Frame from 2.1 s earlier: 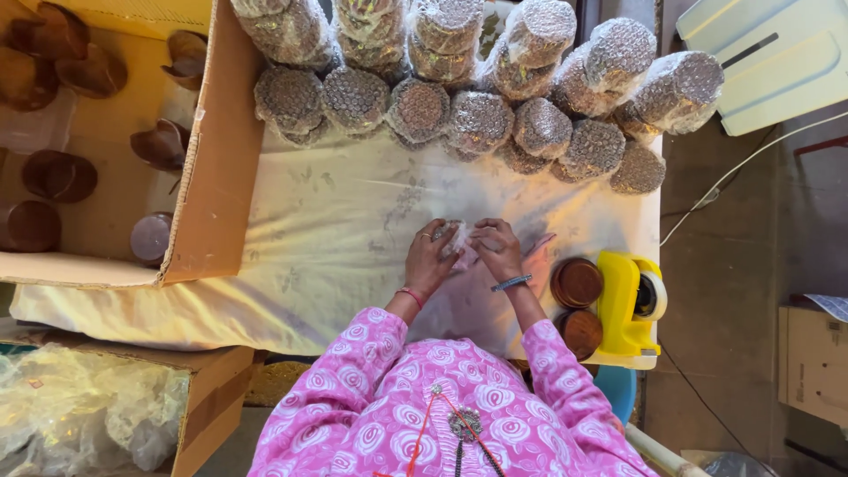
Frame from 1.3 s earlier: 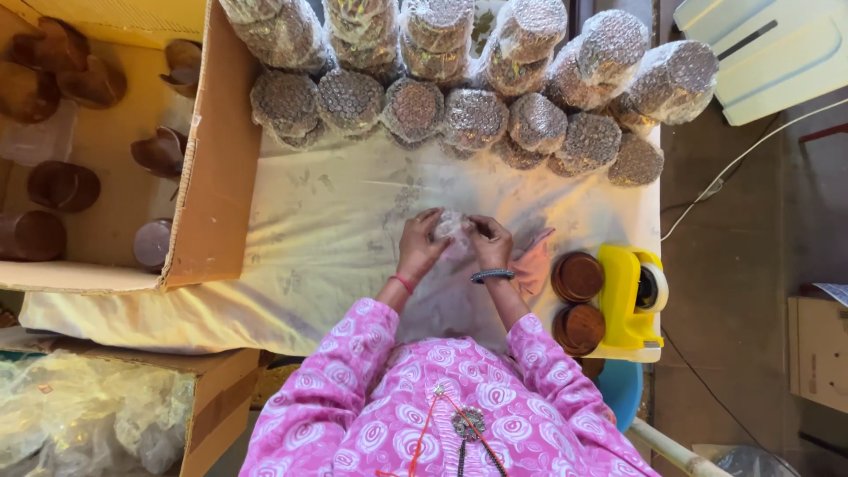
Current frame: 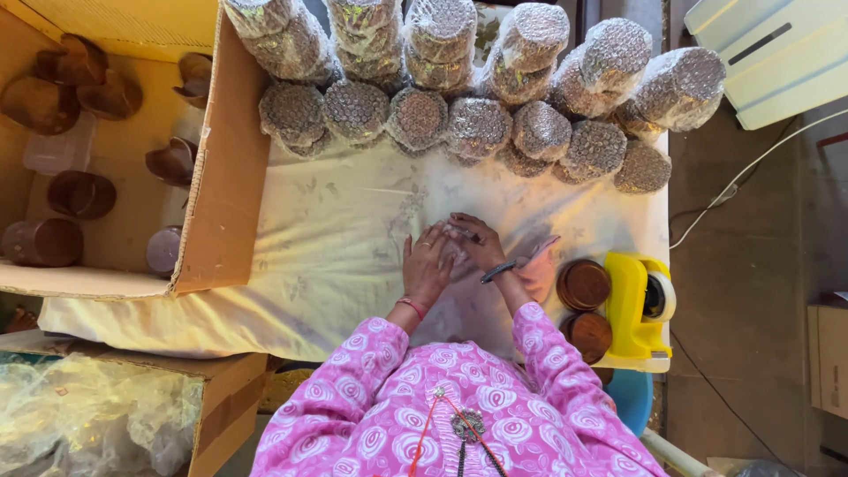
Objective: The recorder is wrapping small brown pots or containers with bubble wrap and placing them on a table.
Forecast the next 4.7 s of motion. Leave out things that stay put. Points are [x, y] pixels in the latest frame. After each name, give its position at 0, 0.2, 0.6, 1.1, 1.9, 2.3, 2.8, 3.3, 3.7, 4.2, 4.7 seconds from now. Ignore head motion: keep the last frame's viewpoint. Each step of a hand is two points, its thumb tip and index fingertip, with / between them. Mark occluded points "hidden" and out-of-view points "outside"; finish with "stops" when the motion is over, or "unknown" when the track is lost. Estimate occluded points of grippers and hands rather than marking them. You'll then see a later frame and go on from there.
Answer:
left hand: [454, 256]/[447, 228] [453, 255]/[438, 223] [439, 247]/[448, 215] [451, 250]/[450, 220] stops
right hand: [453, 234]/[451, 221] [450, 230]/[451, 219] [457, 231]/[464, 217] [473, 225]/[465, 218] [463, 247]/[463, 233] [464, 238]/[465, 223] [468, 240]/[469, 223] [463, 236]/[462, 230] [456, 233]/[465, 222] [465, 224]/[463, 222] [479, 230]/[479, 223]

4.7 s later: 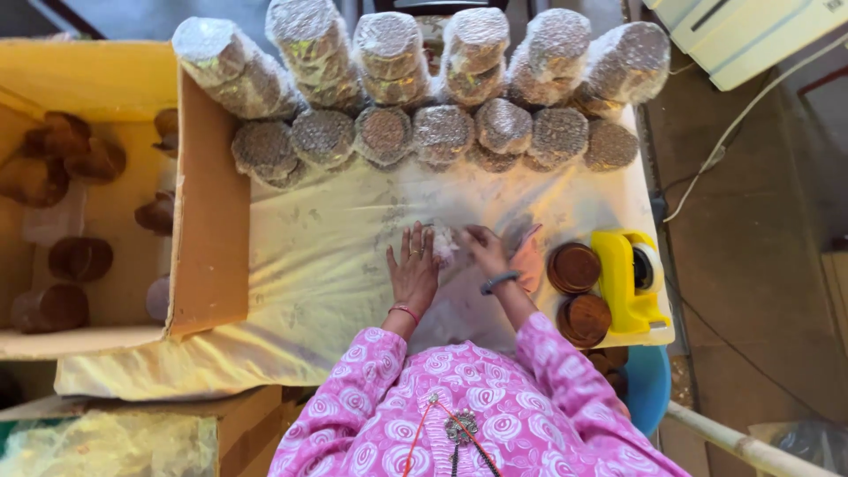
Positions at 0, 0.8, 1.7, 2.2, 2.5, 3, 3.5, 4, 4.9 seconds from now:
right hand: [465, 234]/[466, 228] [660, 307]/[661, 306] [660, 308]/[663, 309] [665, 336]/[666, 337] [654, 339]/[655, 339] [651, 336]/[652, 335] [553, 294]/[555, 292] [453, 233]/[457, 229] [451, 227]/[462, 220]

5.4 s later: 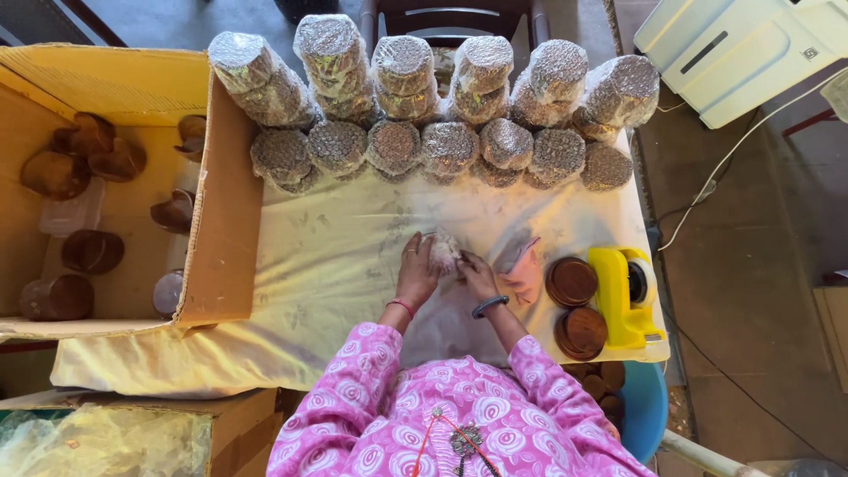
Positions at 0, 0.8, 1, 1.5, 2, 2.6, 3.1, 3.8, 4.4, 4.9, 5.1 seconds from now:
bubble-wrapped pot: [444, 253] [453, 269] [461, 274] [475, 283] [615, 186] [615, 164] [620, 156] [619, 148] [621, 163] stops
pink cloth: [519, 266] [519, 266] [519, 266] [519, 266] [519, 266] [519, 266] [519, 266] [519, 266] [519, 266] [520, 268] [517, 287]
left hand: [440, 263]/[430, 235] [424, 251]/[455, 252] [432, 250]/[471, 260] [439, 259]/[462, 274] [406, 272]/[421, 282] [406, 272]/[421, 282] [409, 271]/[423, 283] [412, 274]/[426, 286] [411, 277]/[425, 289] stops
right hand: [460, 261]/[459, 250] [491, 258]/[495, 235] [491, 270]/[480, 261] [493, 291]/[487, 285] [617, 200]/[614, 207] [622, 173]/[607, 182] [601, 191]/[635, 132] [591, 164]/[637, 142] [618, 186]/[673, 165] [505, 283]/[519, 249] [506, 302]/[506, 280]

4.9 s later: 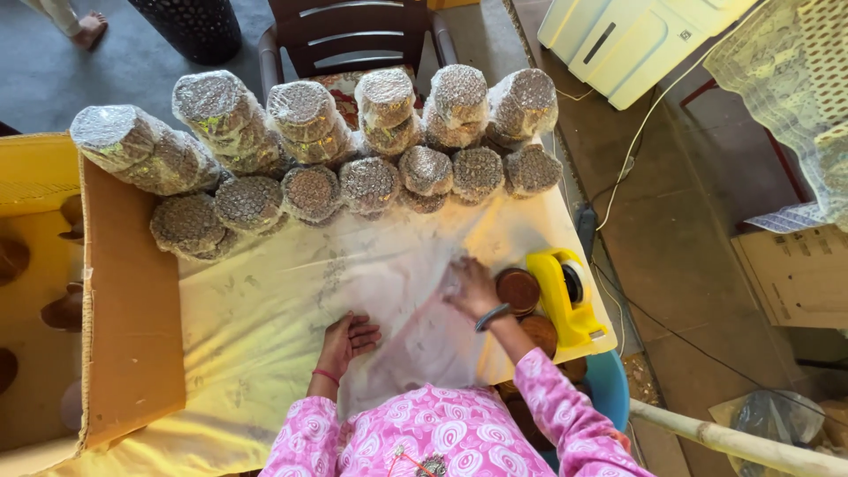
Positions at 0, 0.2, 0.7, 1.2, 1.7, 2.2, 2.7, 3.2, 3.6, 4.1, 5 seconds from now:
pink cloth: [454, 282] [453, 303] [471, 335] [442, 274] [456, 280] [456, 273] [456, 275] [457, 277] [456, 281] [456, 275] [405, 276]
small brown pot: [72, 405] [72, 405] [72, 405] [72, 405] [72, 405] [72, 405] [132, 374] [36, 335] outside [317, 280] [376, 280]
left hand: [350, 313]/[368, 319] [348, 315]/[364, 320] [372, 328]/[385, 334] [322, 353]/[330, 347] [89, 402]/[108, 387] [37, 372]/[21, 367] [157, 377]/[124, 353] [60, 320]/outside [31, 338]/outside [336, 303]/[302, 266] [348, 322]/[333, 313]
right hand: [444, 298]/[452, 262] [448, 317]/[444, 296] [473, 346]/[464, 336] [432, 290]/[430, 274] [443, 285]/[449, 270] [443, 282]/[451, 267] [443, 282]/[450, 271] [444, 284]/[451, 272] [442, 286]/[450, 273] [441, 283]/[447, 268] [410, 286]/[402, 269]

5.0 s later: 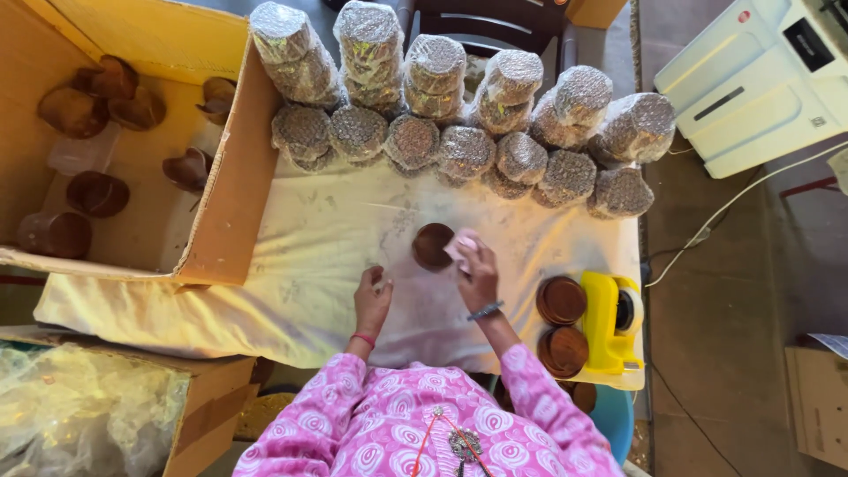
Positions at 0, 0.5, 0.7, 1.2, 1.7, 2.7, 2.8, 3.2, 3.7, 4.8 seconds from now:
pink cloth: [462, 249] [432, 259] [449, 259] [434, 240] [435, 239] [445, 237] [426, 238] [434, 242] [437, 259] [466, 268]
left hand: [391, 278]/[379, 267] [404, 273]/[399, 258] [427, 265]/[421, 239] [430, 260]/[428, 226] [432, 257]/[432, 226] [434, 275]/[409, 225] [431, 270]/[407, 223] [430, 279]/[408, 229] [420, 278]/[404, 238] [419, 264]/[411, 238]
right hand: [462, 263]/[460, 243] [421, 263]/[426, 250] [441, 246]/[436, 251] [439, 261]/[437, 243] [437, 268]/[431, 259] [441, 234]/[438, 226] [429, 251]/[422, 239] [431, 237]/[428, 228] [453, 253]/[456, 238] [478, 257]/[477, 247]

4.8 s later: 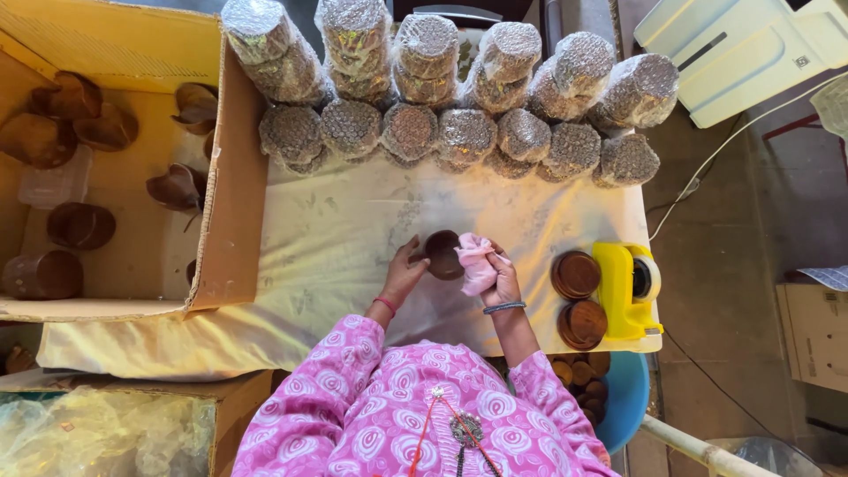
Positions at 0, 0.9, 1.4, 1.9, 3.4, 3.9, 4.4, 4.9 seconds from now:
pink cloth: [477, 262] [463, 253] [426, 250] [440, 272] [432, 255] [448, 249] [439, 261] [477, 246]
small brown pot: [444, 254] [429, 251] [430, 243] [432, 243] [434, 229] [434, 247] stops
left hand: [426, 260]/[414, 233] [404, 239]/[406, 242] [392, 243]/[401, 246] [438, 264]/[423, 221] [428, 229]/[417, 213] [435, 255]/[418, 224] [436, 261]/[429, 227] [437, 263]/[428, 228]
right hand: [489, 250]/[486, 240] [463, 251]/[479, 232] [419, 266]/[416, 251] [438, 256]/[434, 243] [425, 262]/[432, 242] [445, 253]/[451, 234] [437, 266]/[434, 237] [469, 247]/[477, 230]

